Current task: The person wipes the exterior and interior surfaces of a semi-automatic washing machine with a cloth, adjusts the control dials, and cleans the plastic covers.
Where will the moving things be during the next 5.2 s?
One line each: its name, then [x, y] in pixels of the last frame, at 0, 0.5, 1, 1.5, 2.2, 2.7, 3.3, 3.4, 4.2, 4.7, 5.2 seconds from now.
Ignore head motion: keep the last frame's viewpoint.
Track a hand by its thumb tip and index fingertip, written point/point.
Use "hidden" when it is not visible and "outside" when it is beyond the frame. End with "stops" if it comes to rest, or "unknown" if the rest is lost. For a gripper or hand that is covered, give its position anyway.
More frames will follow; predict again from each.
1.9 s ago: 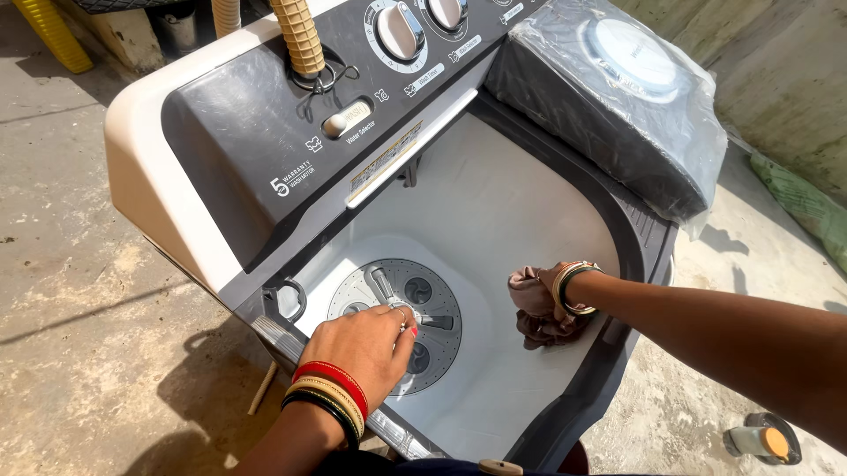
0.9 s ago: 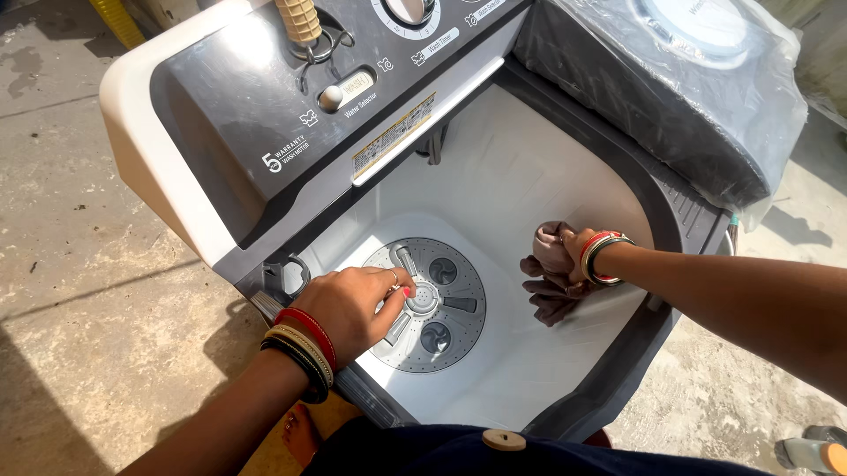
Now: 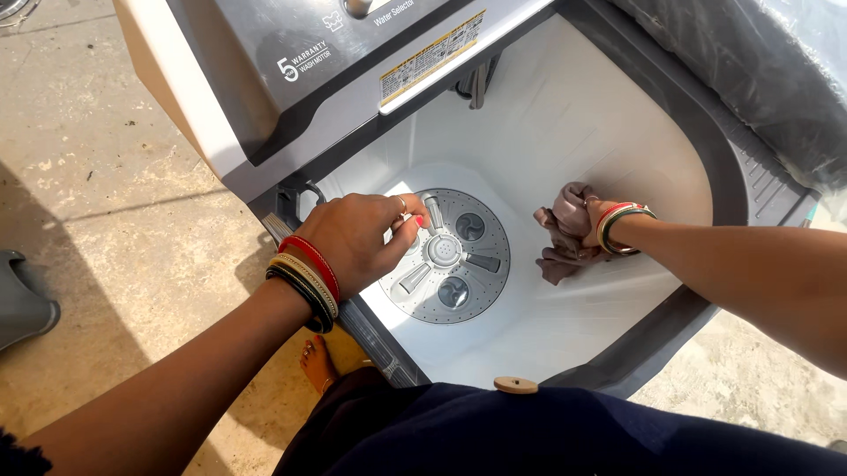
mauve-brown cloth: [566, 234] [426, 347] [538, 232] [410, 287] [443, 170] [422, 328] [503, 229] [504, 236] [424, 319] [466, 270] [517, 248]
right hand: [564, 254]/[573, 211] [430, 366]/[440, 332] [547, 255]/[559, 231] [413, 293]/[414, 285] [437, 220]/[441, 186] [436, 326]/[431, 321] [479, 256]/[477, 248] [470, 264]/[467, 256] [413, 271]/[412, 273] [440, 297]/[441, 297] [440, 295]/[439, 292]

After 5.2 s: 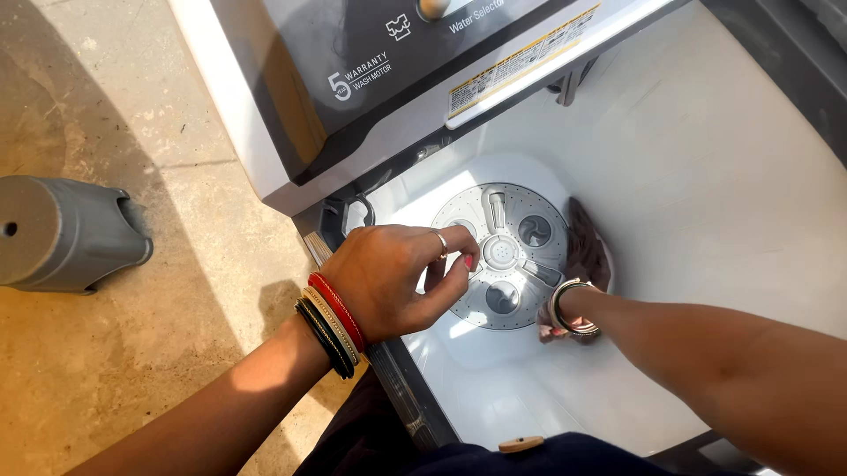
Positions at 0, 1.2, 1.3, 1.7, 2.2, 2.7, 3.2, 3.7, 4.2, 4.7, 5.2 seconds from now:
mauve-brown cloth: [586, 258] [576, 304] [469, 318] [592, 239] [565, 153] [494, 167] [496, 330] [538, 191] [380, 359] [325, 228] [282, 274]
left hand: [465, 268]/[467, 260] [464, 257]/[471, 247] [467, 253]/[474, 238] [457, 258]/[465, 247] [465, 257]/[472, 244] [469, 255]/[474, 239] [467, 248]/[472, 239] [455, 256]/[464, 201] [309, 380]/[320, 331] [315, 286]/[321, 266] [292, 326]/[311, 316]
right hand: [491, 296]/[490, 291] [486, 330]/[492, 330] [461, 268]/[461, 265] [537, 287]/[546, 278] [579, 177]/[606, 168] [507, 157]/[528, 142] [464, 311]/[473, 315] [533, 226]/[554, 220] [404, 353]/[456, 283] [280, 246]/[343, 241] [264, 327]/[255, 277]

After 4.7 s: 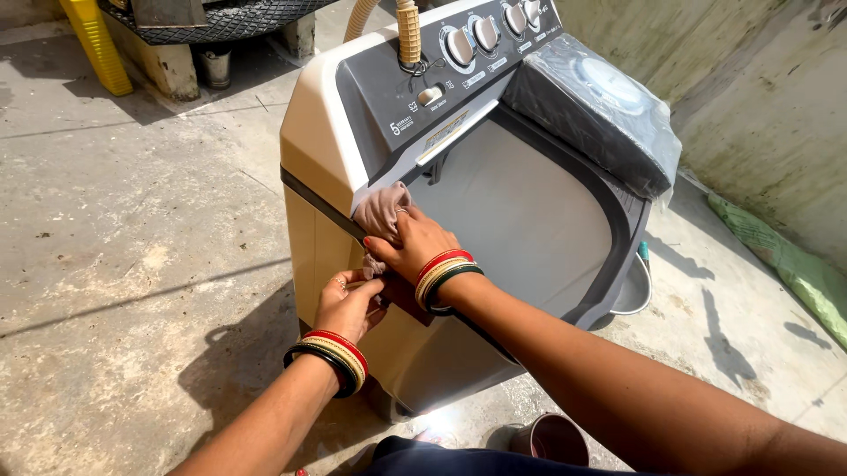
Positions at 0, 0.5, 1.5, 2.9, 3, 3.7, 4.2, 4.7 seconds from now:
mauve-brown cloth: [388, 231] [384, 253] [309, 141] [371, 161] [376, 166] [363, 139] [386, 219] [612, 394]
left hand: [379, 282]/[372, 273] [384, 303]/[386, 301] [326, 123]/[299, 65] [398, 124]/[355, 51] [405, 114]/[358, 55] [380, 77]/[328, 10] [415, 247]/[388, 207] [620, 345]/[598, 325]
right hand: [370, 242]/[401, 236] [394, 280]/[384, 245] [449, 304]/[455, 285] [450, 305]/[463, 281] [451, 309]/[462, 286] [441, 308]/[453, 283] [451, 309]/[462, 276] [658, 371]/[642, 352]

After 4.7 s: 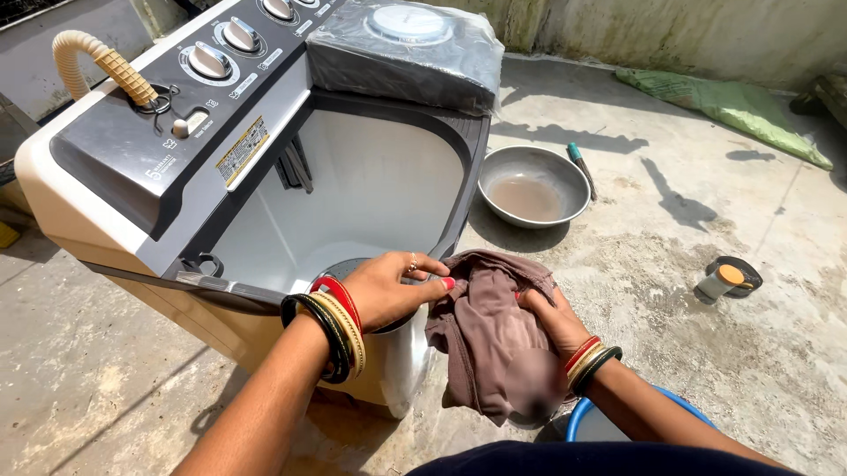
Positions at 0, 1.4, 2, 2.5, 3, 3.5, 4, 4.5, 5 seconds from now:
mauve-brown cloth: [492, 331] [451, 248] [469, 170] [459, 212] [395, 335] [223, 371] [237, 322] [206, 329] [318, 363]
left hand: [444, 289]/[438, 275] [414, 259]/[393, 264] [432, 267]/[398, 271] [427, 265]/[392, 249] [354, 282]/[332, 273] [120, 378]/[166, 342] [218, 279]/[215, 291] [128, 304]/[157, 294] [237, 326]/[277, 312]
right hand: [518, 291]/[512, 276] [423, 264]/[457, 220] [457, 148]/[492, 134] [445, 181]/[492, 172] [393, 324]/[429, 282] [318, 213]/[312, 232] [340, 301]/[338, 301] [348, 292]/[354, 299] [342, 295]/[346, 298]

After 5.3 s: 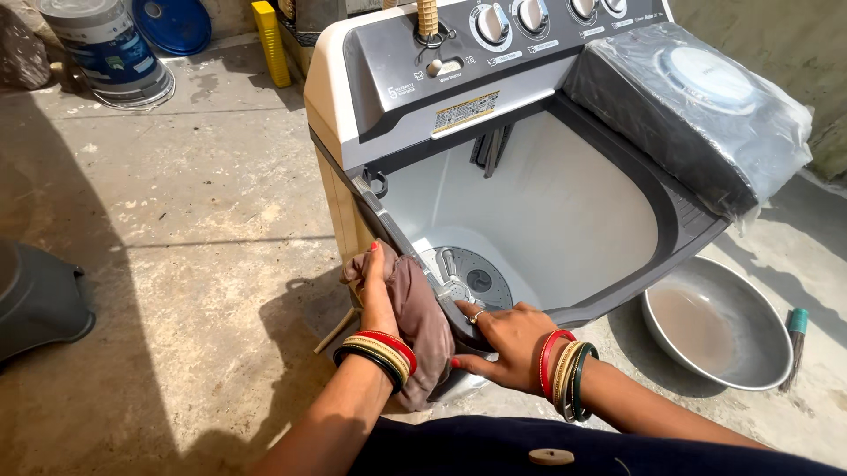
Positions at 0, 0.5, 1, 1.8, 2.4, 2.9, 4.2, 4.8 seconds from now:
mauve-brown cloth: [408, 317] [448, 307] [386, 256] [468, 344] [573, 320] [434, 296] outside [748, 228]
left hand: [372, 247]/[389, 262] [483, 305]/[402, 250] [377, 187]/[290, 190] [453, 300]/[382, 297] [577, 236]/[552, 224] [363, 223]/[362, 222] [725, 279]/[737, 269] [737, 135]/[714, 129]
right hand: [454, 352]/[463, 300] [476, 363]/[478, 340] [474, 353]/[465, 304] [509, 368]/[497, 328] [581, 284]/[590, 215] [387, 300]/[380, 248] outside [799, 233]/[804, 212]

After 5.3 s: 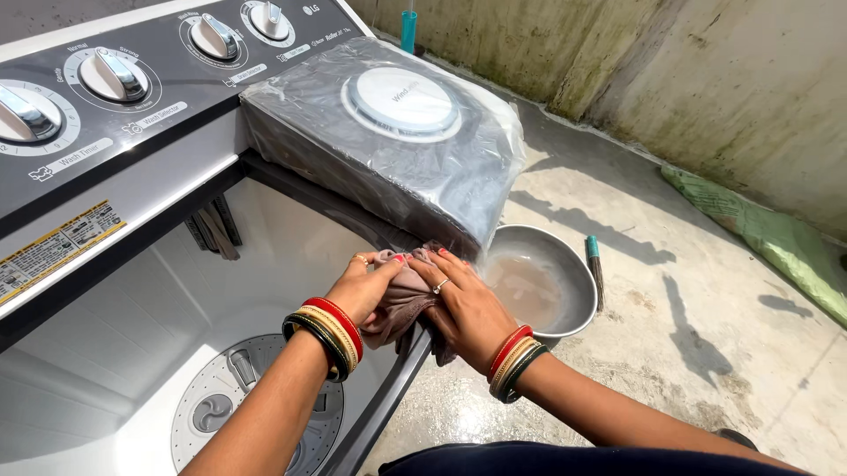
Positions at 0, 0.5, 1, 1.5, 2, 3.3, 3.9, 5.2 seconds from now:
mauve-brown cloth: [408, 297] [444, 307] [458, 308] [451, 331] [487, 259] [446, 289] [450, 292] [383, 427]
left hand: [398, 257]/[384, 257] [376, 236]/[369, 246] [399, 235]/[376, 248] [358, 255]/[345, 271] [519, 259]/[429, 219] [441, 263]/[410, 296] [446, 297]/[401, 266] [384, 471]/[357, 374]
right hand: [426, 309]/[412, 255] [410, 266]/[388, 236] [437, 283]/[409, 238] [420, 288]/[389, 250] [472, 201]/[422, 193] [482, 182]/[464, 153] stops

